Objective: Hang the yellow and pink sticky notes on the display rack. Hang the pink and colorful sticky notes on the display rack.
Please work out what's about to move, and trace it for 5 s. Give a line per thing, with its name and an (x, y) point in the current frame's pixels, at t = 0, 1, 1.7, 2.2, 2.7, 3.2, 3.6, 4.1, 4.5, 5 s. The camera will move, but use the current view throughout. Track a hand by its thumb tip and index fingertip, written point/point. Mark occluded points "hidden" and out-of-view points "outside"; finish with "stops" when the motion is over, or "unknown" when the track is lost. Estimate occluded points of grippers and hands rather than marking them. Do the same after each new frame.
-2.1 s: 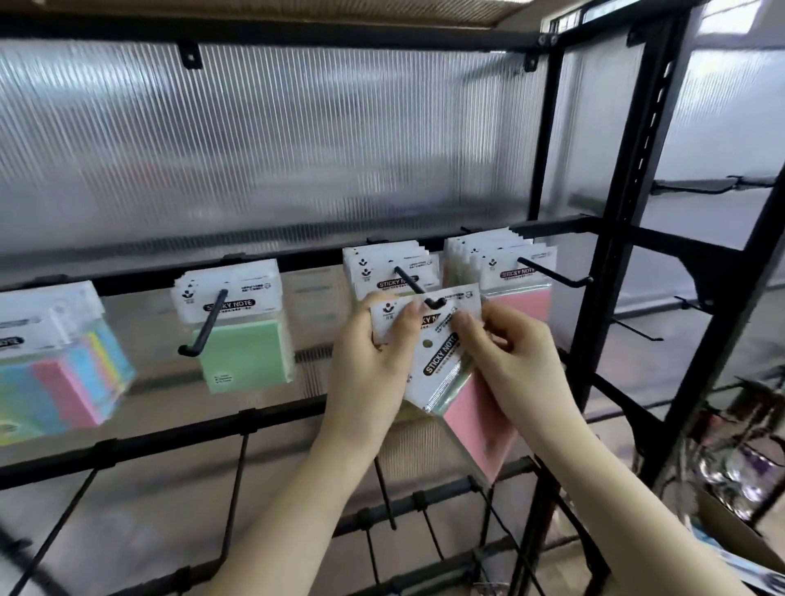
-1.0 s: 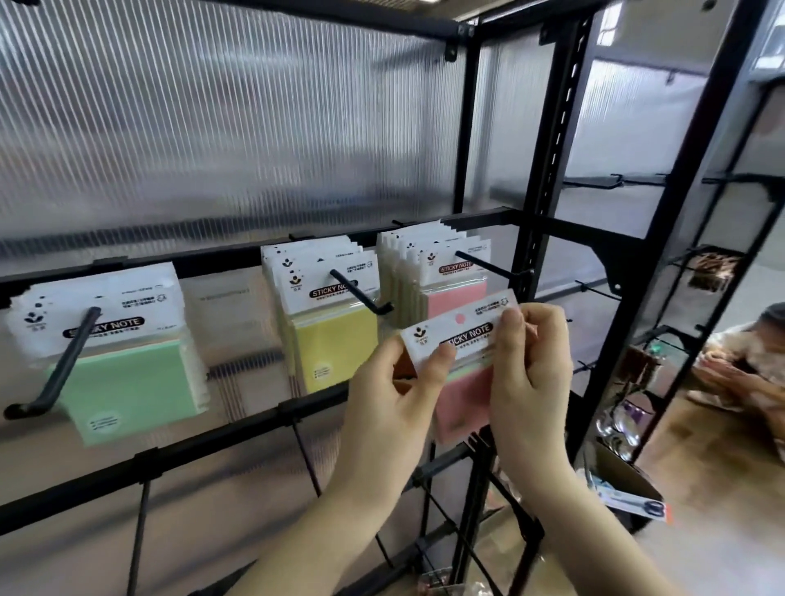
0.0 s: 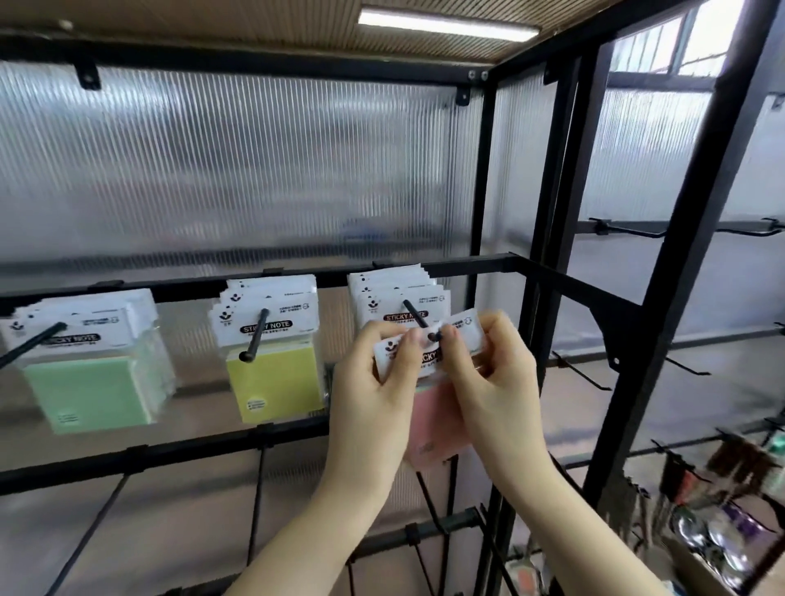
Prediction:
pink sticky note pack: (433, 393) (408, 355) (415, 364) stops
left hand: (423, 329)/(429, 337) (377, 407)/(390, 374) (125, 583)/(140, 559) outside unknown
right hand: (443, 328)/(458, 355) (407, 383)/(426, 366) (202, 540)/(211, 538) outside unknown

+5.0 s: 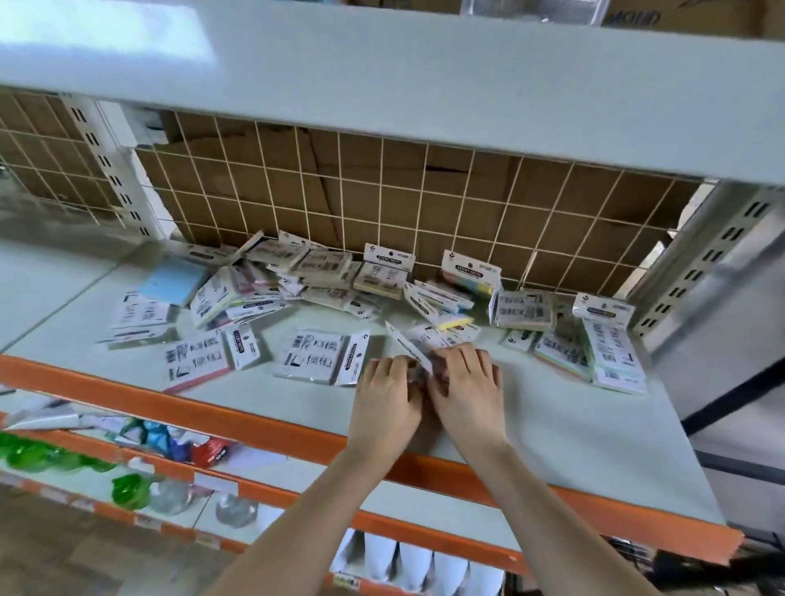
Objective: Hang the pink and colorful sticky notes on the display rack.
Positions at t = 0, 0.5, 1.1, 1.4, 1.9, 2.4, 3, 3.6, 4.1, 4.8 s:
multicolor striped sticky note pack: (429, 360) (500, 348) (534, 378) (552, 431) (747, 537) outside hidden hidden outside outside
pink sticky note pack: (436, 374) (439, 380) (433, 377) (462, 347) (654, 417) outside outside outside outside outside
left hand: (409, 381)/(408, 368) (440, 411)/(427, 364) (378, 349)/(391, 363) (405, 351)/(425, 361) (627, 447)/(640, 444) outside unknown
right hand: (433, 375)/(439, 361) (520, 363)/(525, 361) (571, 362)/(555, 359) (571, 364)/(543, 374) outside outside unknown

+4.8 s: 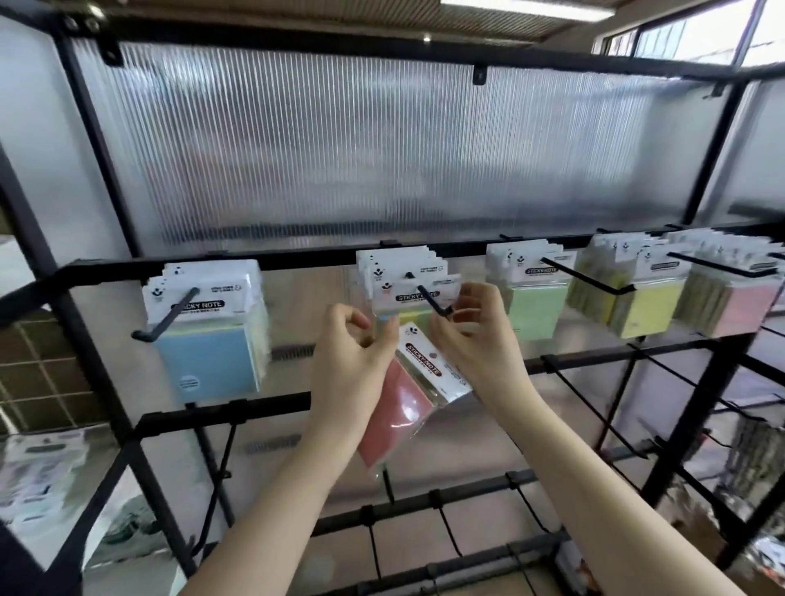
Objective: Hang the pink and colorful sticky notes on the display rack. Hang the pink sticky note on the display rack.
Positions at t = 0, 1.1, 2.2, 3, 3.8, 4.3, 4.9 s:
pink sticky note pack: (405, 399) (670, 403) outside (745, 285) (731, 297) (731, 297) hidden
left hand: (400, 315)/(375, 326) (652, 345)/(624, 379) outside (716, 275)/(717, 284) (665, 354)/(659, 368) (465, 444)/(463, 462) outside
right hand: (422, 310)/(450, 290) (664, 351)/(647, 363) outside (738, 271)/(743, 262) (680, 352)/(685, 370) (513, 417)/(510, 428) outside

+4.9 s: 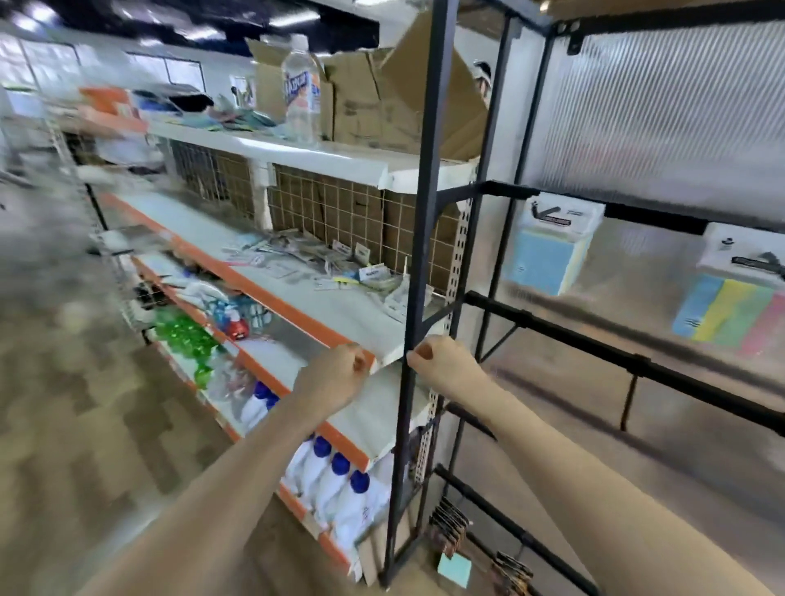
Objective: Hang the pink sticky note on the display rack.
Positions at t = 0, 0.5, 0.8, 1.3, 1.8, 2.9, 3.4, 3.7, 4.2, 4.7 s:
pink sticky note pack: hidden (280, 272) (280, 272) (280, 272) (287, 270) (278, 272) (300, 276) (303, 277) (318, 312) (413, 352)
pink sticky note pack: hidden (330, 284) (330, 284) (330, 284) (329, 286) (318, 299) (332, 276) (336, 275) (354, 307) (438, 368)
left hand: (364, 360)/(368, 366) (281, 307)/(284, 305) (272, 297)/(273, 296) (275, 282)/(280, 274) (288, 281)/(289, 269) (268, 252)/(268, 254) (298, 257)/(302, 259) (308, 250)/(320, 251) (319, 279)/(339, 276) (412, 322)/(437, 323)
right hand: (407, 352)/(416, 367) (309, 295)/(317, 299) (300, 289)/(308, 292) (299, 284)/(312, 279) (302, 287)/(317, 284) (319, 280)/(321, 284) (314, 270)/(318, 270) (320, 269)/(336, 276) (348, 296)/(350, 311) (433, 338)/(434, 354)

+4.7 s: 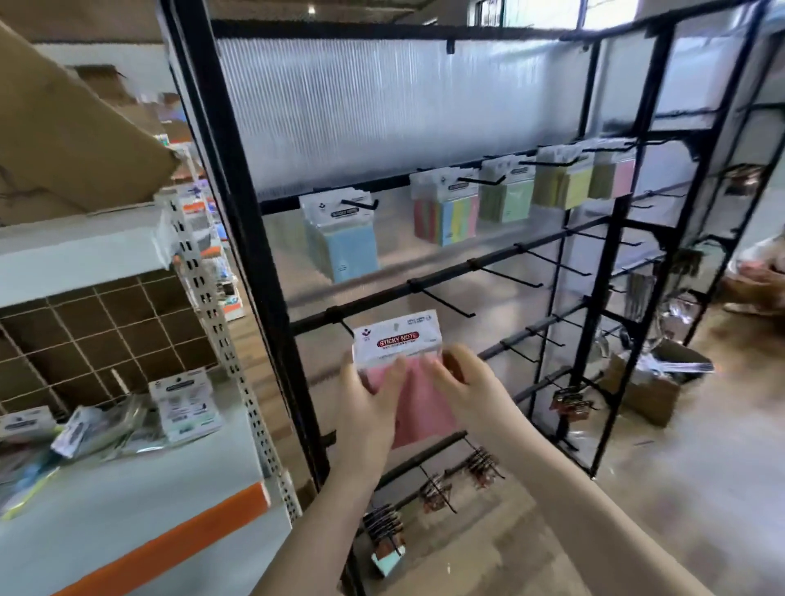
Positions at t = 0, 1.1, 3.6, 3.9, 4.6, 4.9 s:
pink sticky note pack: (408, 383) (572, 234) (675, 155) (678, 155) (644, 162) (644, 163)
pink sticky note pack: (411, 381) (571, 241) (670, 158) (674, 157) (643, 163) (643, 163)
left hand: (409, 354)/(388, 346) (568, 205)/(574, 204) (651, 150)/(635, 149) (654, 154)/(640, 152) (618, 157)/(613, 162) (618, 157)/(613, 164)
right hand: (418, 352)/(423, 366) (587, 199)/(581, 214) (664, 146)/(662, 141) (662, 152)/(656, 145) (627, 156)/(628, 152) (626, 158)/(623, 159)

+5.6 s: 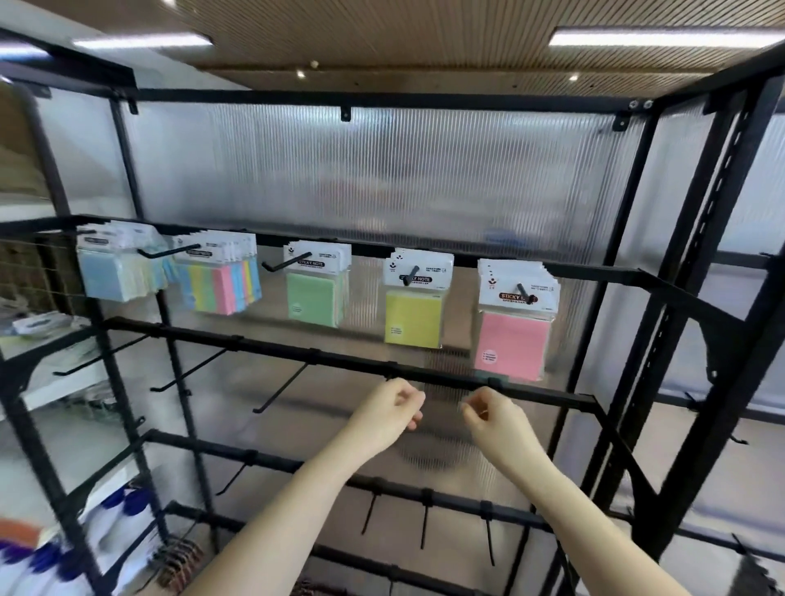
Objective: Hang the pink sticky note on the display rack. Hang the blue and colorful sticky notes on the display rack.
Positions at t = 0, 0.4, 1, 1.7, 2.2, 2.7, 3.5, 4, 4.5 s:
left hand: (421, 392)/(423, 401) (236, 401)/(239, 406) outside outside outside outside outside outside outside
right hand: (462, 402)/(460, 404) (279, 391)/(288, 405) outside outside outside outside outside outside outside

